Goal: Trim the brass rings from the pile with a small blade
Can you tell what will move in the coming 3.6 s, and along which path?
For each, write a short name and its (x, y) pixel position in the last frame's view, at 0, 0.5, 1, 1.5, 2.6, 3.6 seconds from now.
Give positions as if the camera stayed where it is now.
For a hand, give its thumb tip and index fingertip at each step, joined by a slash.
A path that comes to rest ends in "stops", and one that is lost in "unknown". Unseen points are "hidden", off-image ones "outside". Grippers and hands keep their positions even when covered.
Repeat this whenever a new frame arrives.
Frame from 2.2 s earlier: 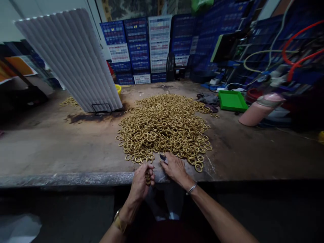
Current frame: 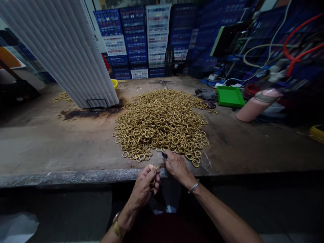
small dark blade: (165, 155) (167, 148) (165, 163) (165, 158) (168, 152) (166, 156)
bunch of brass rings: (153, 181) (151, 178) (152, 175) (153, 172) (152, 177) (152, 171)
left hand: (155, 167)/(157, 173) (151, 165)/(155, 166) (154, 160)/(156, 162) (157, 160)/(156, 167) (153, 163)/(155, 170) (154, 158)/(155, 157)
right hand: (167, 159)/(164, 156) (170, 151)/(167, 148) (161, 163)/(158, 160) (158, 158)/(160, 161) (169, 155)/(166, 151) (159, 157)/(160, 160)

